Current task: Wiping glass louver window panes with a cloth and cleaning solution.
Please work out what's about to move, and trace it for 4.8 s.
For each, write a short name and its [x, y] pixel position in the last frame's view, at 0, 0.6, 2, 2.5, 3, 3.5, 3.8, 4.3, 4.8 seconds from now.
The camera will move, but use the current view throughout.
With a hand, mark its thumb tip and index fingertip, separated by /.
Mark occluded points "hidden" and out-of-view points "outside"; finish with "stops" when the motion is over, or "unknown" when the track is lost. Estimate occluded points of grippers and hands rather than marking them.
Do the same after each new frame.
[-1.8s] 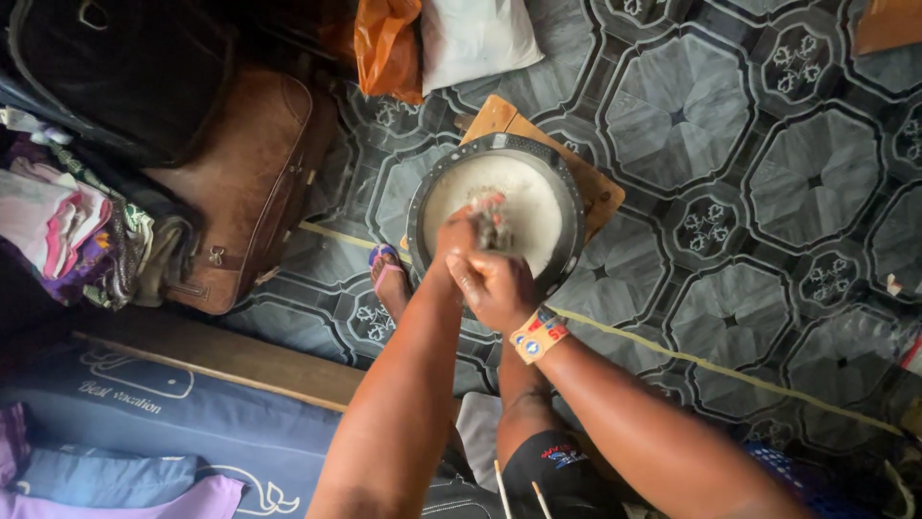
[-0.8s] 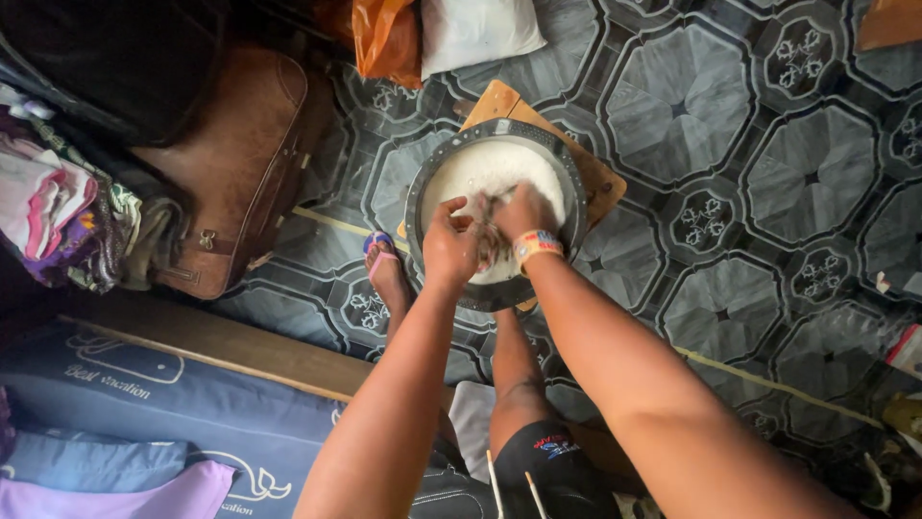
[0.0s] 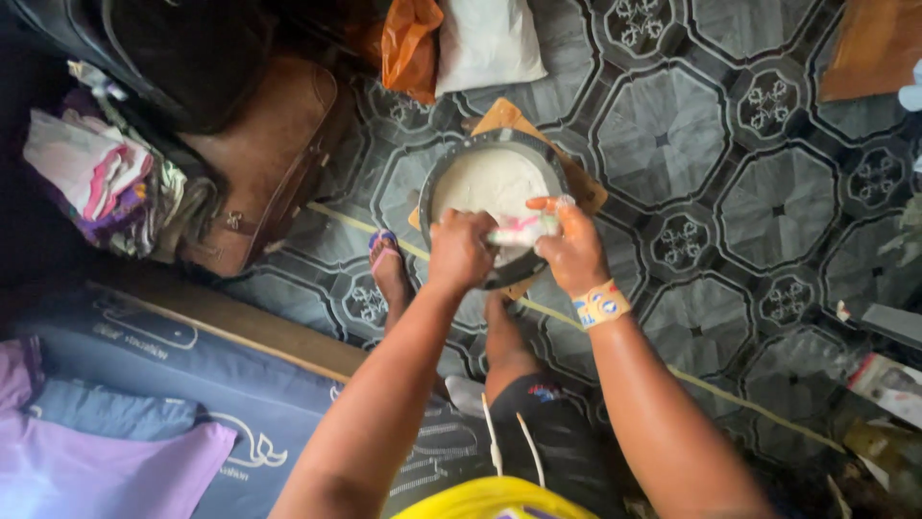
striped white cloth with pink trim: [521, 231] [488, 204] [518, 223] [523, 220] [493, 207] [494, 209] [512, 218] [511, 239] [493, 225]
left hand: [497, 243]/[492, 227] [482, 247]/[492, 224] [499, 190]/[536, 209] [520, 231]/[513, 193] [489, 202]/[503, 204] [503, 210]/[482, 211] [510, 223]/[503, 209] [520, 225]/[535, 208] [512, 229]/[492, 238]
right hand: [542, 242]/[530, 209] [492, 206]/[493, 193] [515, 233]/[515, 209] [527, 215]/[522, 203] [506, 214]/[512, 204] [497, 233]/[492, 219] [498, 253]/[496, 240] [511, 244]/[504, 242] [498, 259]/[511, 238]

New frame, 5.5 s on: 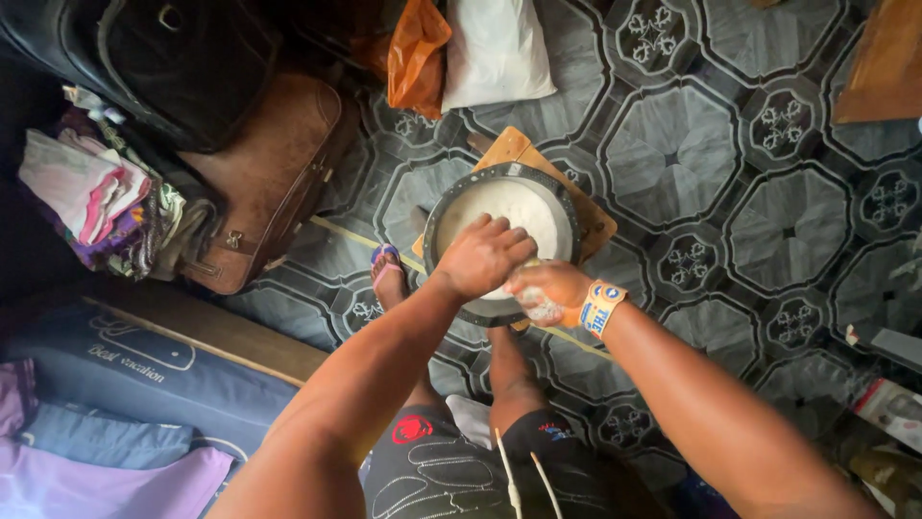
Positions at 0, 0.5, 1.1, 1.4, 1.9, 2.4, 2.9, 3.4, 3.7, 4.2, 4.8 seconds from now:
striped white cloth with pink trim: [533, 293] [509, 249] [505, 239] [507, 230] [516, 198] [543, 205] [516, 215] [459, 227] [481, 202] [494, 194] [489, 167]
left hand: [516, 261]/[523, 247] [501, 258]/[497, 247] [518, 255]/[508, 258] [516, 247]/[501, 238] [505, 207]/[496, 168] [486, 233]/[490, 176] [440, 191]/[436, 160] [405, 146]/[425, 153] [410, 145]/[442, 119] [432, 166]/[439, 149] [390, 127]/[380, 73]
right hand: [509, 284]/[523, 291] [522, 253]/[523, 251] [511, 235]/[513, 229] [511, 229]/[517, 224] [529, 229]/[534, 201] [599, 216]/[613, 167] [584, 203]/[595, 164] [533, 251]/[520, 189] [548, 258]/[530, 182] [596, 204]/[607, 149] [679, 184]/[683, 144]

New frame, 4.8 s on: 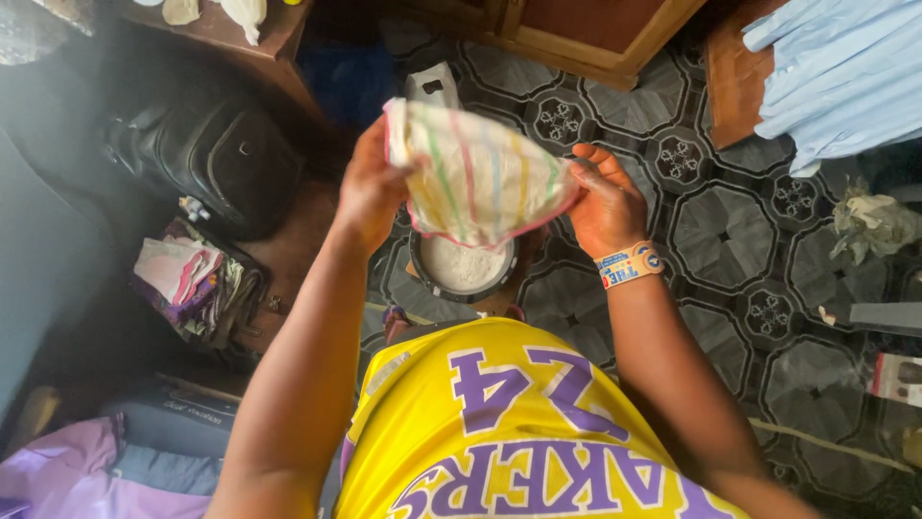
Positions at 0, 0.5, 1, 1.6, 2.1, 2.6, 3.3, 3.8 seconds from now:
striped white cloth with pink trim: [475, 176] [490, 186] [499, 179] [508, 171] [505, 154] [514, 157] [499, 172] [494, 190]
left hand: [421, 157]/[416, 140] [413, 149]/[416, 158] [396, 152]/[396, 157] [397, 156]/[392, 145] [384, 104]/[396, 98] [497, 154]/[498, 140] [488, 163]/[495, 144] [478, 161]/[478, 120]
right hand: [582, 167]/[579, 149] [597, 162]/[594, 147] [599, 155]/[593, 144] [594, 158]/[596, 146] [638, 110]/[650, 100] [516, 158]/[513, 153] [526, 172]/[525, 130] [496, 190]/[498, 177]

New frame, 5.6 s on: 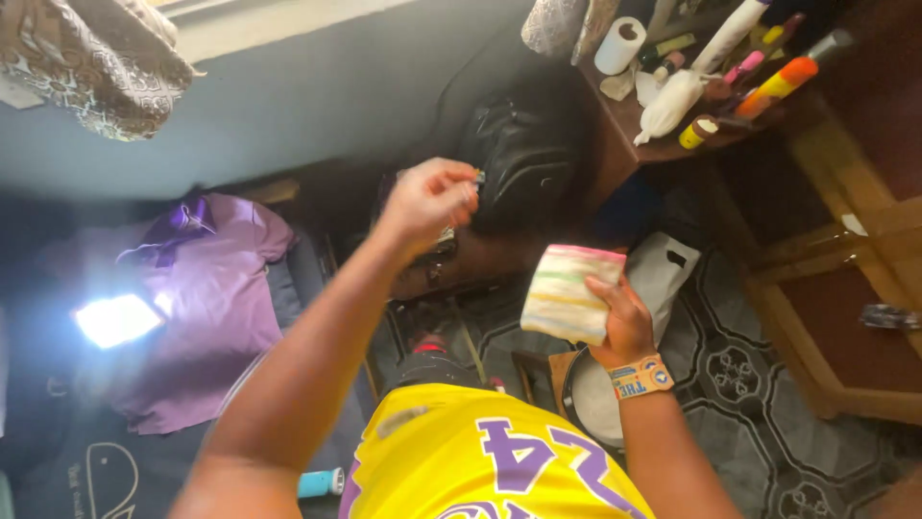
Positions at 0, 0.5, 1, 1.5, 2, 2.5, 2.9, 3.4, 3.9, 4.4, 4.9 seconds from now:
striped white cloth with pink trim: [572, 293] [466, 238] [360, 88] outside outside outside outside outside outside outside outside
right hand: [591, 277]/[583, 259] [486, 223]/[484, 202] [375, 77]/[375, 54] outside outside outside outside outside outside outside outside

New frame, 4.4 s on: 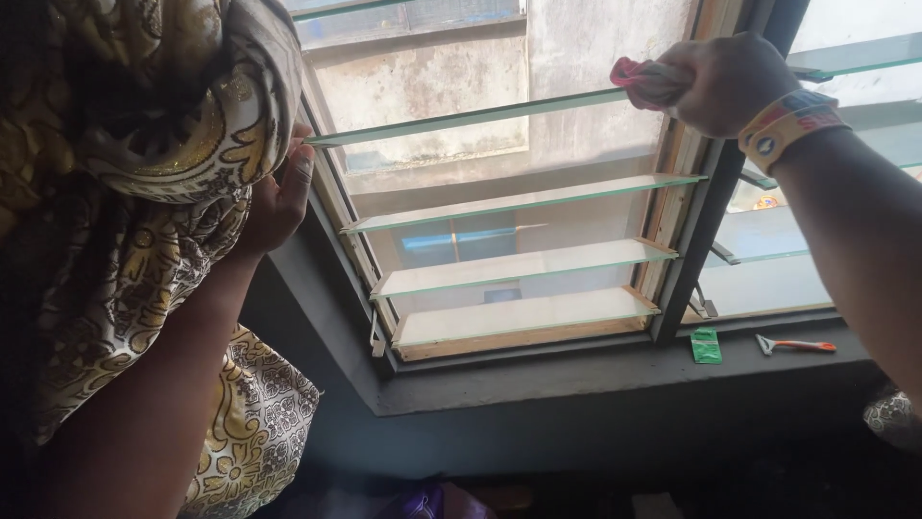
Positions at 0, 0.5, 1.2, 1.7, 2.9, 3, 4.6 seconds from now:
striped white cloth with pink trim: [645, 82] [386, 129] [470, 118] [545, 107] [372, 152] [375, 150] [660, 187]
left hand: [307, 147]/[305, 129] [314, 157]/[308, 123] [318, 175]/[312, 133] [332, 170]/[312, 118] [336, 165]/[325, 121] [338, 168]/[322, 119] unknown
right hand: [654, 99]/[657, 72] [389, 139]/[413, 147] [350, 136]/[360, 141] [564, 114]/[553, 101] [419, 132]/[397, 138] [423, 129]/[396, 125] [652, 184]/[660, 190]

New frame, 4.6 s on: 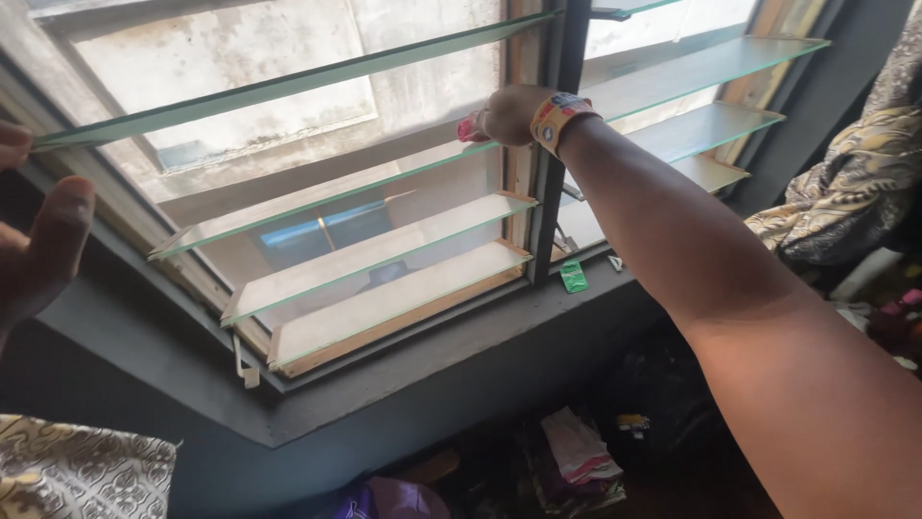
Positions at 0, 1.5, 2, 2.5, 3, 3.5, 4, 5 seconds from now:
striped white cloth with pink trim: [473, 128] [243, 183] [285, 174] [332, 164] [222, 220] [287, 183] [313, 186] [391, 161]
right hand: [464, 127]/[475, 131] [232, 179]/[272, 174] [165, 210]/[214, 216] [326, 175]/[315, 155] [211, 239]/[187, 218] [275, 204]/[284, 202] [292, 199]/[275, 188] [305, 154]/[359, 150]

